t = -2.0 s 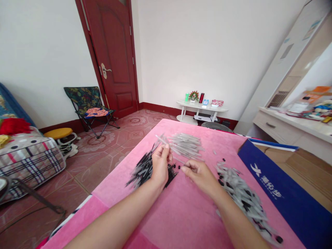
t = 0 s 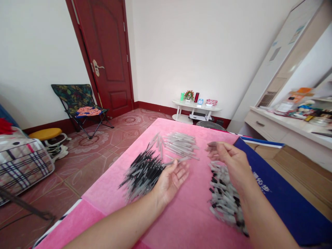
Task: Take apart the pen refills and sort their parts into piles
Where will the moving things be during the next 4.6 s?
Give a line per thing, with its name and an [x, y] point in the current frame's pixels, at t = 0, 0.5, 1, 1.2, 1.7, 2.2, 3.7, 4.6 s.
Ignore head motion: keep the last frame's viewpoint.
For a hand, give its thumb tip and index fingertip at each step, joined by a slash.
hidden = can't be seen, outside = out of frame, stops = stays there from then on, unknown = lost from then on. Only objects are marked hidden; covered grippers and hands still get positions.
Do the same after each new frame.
small black end cap: hidden hidden [211, 166] [198, 160] [193, 163] [193, 162] hidden [189, 171]
right hand: [215, 147]/[209, 146] [217, 178]/[218, 178] [209, 171]/[208, 171] [198, 163]/[198, 162] [194, 165]/[194, 162] [194, 164]/[194, 162] [189, 164]/[191, 169] [200, 154]/[194, 167]

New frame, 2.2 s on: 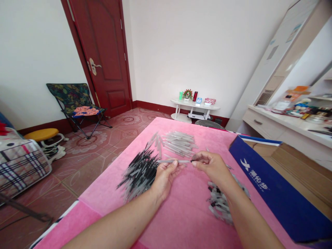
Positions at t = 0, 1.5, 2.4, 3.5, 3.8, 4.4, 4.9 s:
translucent pen barrel: [174, 162] [175, 163] [174, 164] [188, 174] [189, 171] [188, 169] [185, 169]
small black end cap: [192, 161] hidden [188, 170] hidden hidden hidden hidden
clear pen tip cap: hidden hidden hidden [202, 157] [199, 159] [197, 159] [194, 162]
left hand: [177, 163]/[178, 162] [178, 164]/[178, 163] [177, 163]/[179, 165] [191, 177]/[192, 180] [189, 175]/[192, 180] [189, 171]/[192, 178] [185, 169]/[187, 177]
right hand: [193, 163]/[193, 161] [188, 163]/[190, 168] [198, 153]/[193, 166] [204, 155]/[204, 153] [200, 155]/[201, 154] [199, 156]/[200, 156] [194, 158]/[198, 161]

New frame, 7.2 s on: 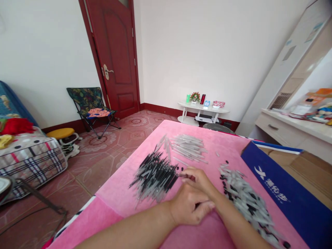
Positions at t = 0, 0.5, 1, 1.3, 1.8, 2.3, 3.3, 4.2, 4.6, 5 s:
black ink refill: hidden [177, 177] [191, 166] [193, 171] [185, 164] [193, 173] [202, 188] hidden hidden hidden
translucent pen barrel: [182, 162] [182, 162] [182, 162] [182, 162] [192, 157] [202, 153] [213, 158] [205, 165] [202, 167] [193, 172]
left hand: [213, 207]/[209, 215] [215, 210]/[212, 215] [198, 176]/[201, 185] [188, 165]/[193, 181] [186, 165]/[190, 169] [194, 171]/[198, 177] [205, 186]/[208, 195] [184, 163]/[200, 176] [187, 165]/[197, 171] [192, 168]/[195, 170]
right hand: [185, 179]/[180, 177] [184, 178]/[182, 180] [201, 167]/[200, 169] [201, 169]/[200, 171] [195, 173]/[190, 166] [207, 165]/[207, 161] [211, 162]/[210, 159] [205, 165]/[206, 164] [203, 165]/[202, 167] [206, 177]/[207, 182]

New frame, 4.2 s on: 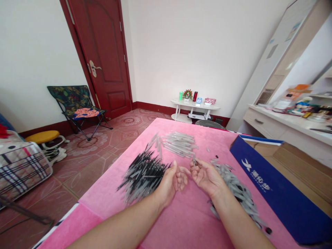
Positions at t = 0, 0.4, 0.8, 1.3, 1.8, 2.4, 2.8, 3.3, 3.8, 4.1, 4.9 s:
translucent pen barrel: [195, 162] [191, 164] [182, 169] [180, 168] [176, 164] [177, 164] [176, 165] [180, 170] [185, 174] [185, 174] [177, 166]
left hand: [173, 161]/[190, 172] [176, 162]/[187, 168] [181, 166]/[185, 167] [179, 165]/[183, 167] [176, 163]/[179, 164] [177, 164]/[181, 164] [177, 164]/[180, 167] [180, 165]/[184, 171] [184, 169]/[187, 176] [183, 169]/[187, 175] [178, 164]/[181, 167]
right hand: [195, 161]/[196, 160] [192, 162]/[192, 164] [195, 173]/[197, 178] [219, 190]/[214, 187] [198, 172]/[196, 170] [197, 171]/[195, 169] [198, 170]/[195, 168] [202, 164]/[198, 163] [209, 182]/[208, 181] [210, 184]/[210, 184] [201, 163]/[197, 161]

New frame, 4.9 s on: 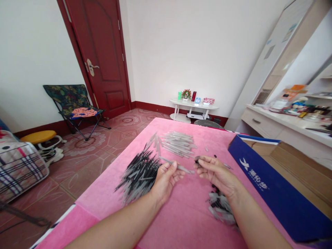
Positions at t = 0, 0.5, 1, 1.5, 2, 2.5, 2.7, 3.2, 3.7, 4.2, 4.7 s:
translucent pen barrel: [176, 165] [171, 162] [172, 163] [172, 163] [172, 163] [172, 164] [172, 164] [173, 164] [173, 164] [172, 162] [169, 157]
small black end cap: [197, 161] [190, 164] [190, 165] [189, 166] [189, 166] [190, 167] [189, 166] [189, 166] [189, 167] [189, 164] [186, 158]
left hand: [177, 164]/[179, 166] [174, 162]/[174, 162] [175, 163]/[175, 162] [175, 163]/[176, 161] [176, 165]/[176, 162] [176, 165]/[177, 162] [176, 164]/[177, 162] [176, 164]/[177, 162] [176, 164]/[177, 162] [175, 162]/[175, 159] [172, 157]/[172, 157]
right hand: [200, 162]/[195, 160] [192, 166]/[192, 164] [191, 167]/[192, 165] [191, 167]/[192, 165] [190, 165]/[191, 169] [191, 163]/[192, 172] [190, 165]/[191, 172] [190, 164]/[192, 171] [190, 162]/[191, 173] [193, 158]/[189, 170] [177, 200]/[168, 200]

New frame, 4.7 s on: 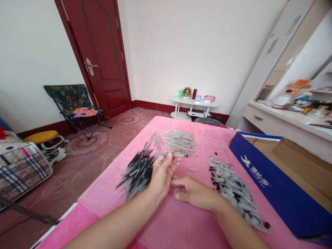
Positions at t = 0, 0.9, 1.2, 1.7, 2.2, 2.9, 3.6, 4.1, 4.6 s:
translucent pen barrel: [169, 155] [176, 164] [181, 170] [188, 176] [191, 176] [187, 172] [187, 166] hidden hidden
clear pen tip cap: [191, 169] [195, 170] [200, 158] [204, 161] [206, 163] [198, 165] [195, 158] hidden hidden
small black end cap: [186, 156] [189, 173] [177, 188] [175, 193] hidden hidden hidden hidden hidden
left hand: [172, 155]/[172, 155] [177, 163]/[180, 164] [182, 167]/[191, 170] [189, 175]/[197, 182] [192, 178]/[198, 184] [186, 172]/[188, 179] [183, 166]/[191, 170] [182, 165]/[194, 171] [192, 178]/[197, 192]
right hand: [177, 197]/[169, 198] [196, 171]/[195, 170] [202, 161]/[201, 159] [208, 164]/[206, 161] [207, 161]/[205, 161] [199, 164]/[202, 166] [197, 155]/[196, 154] unknown

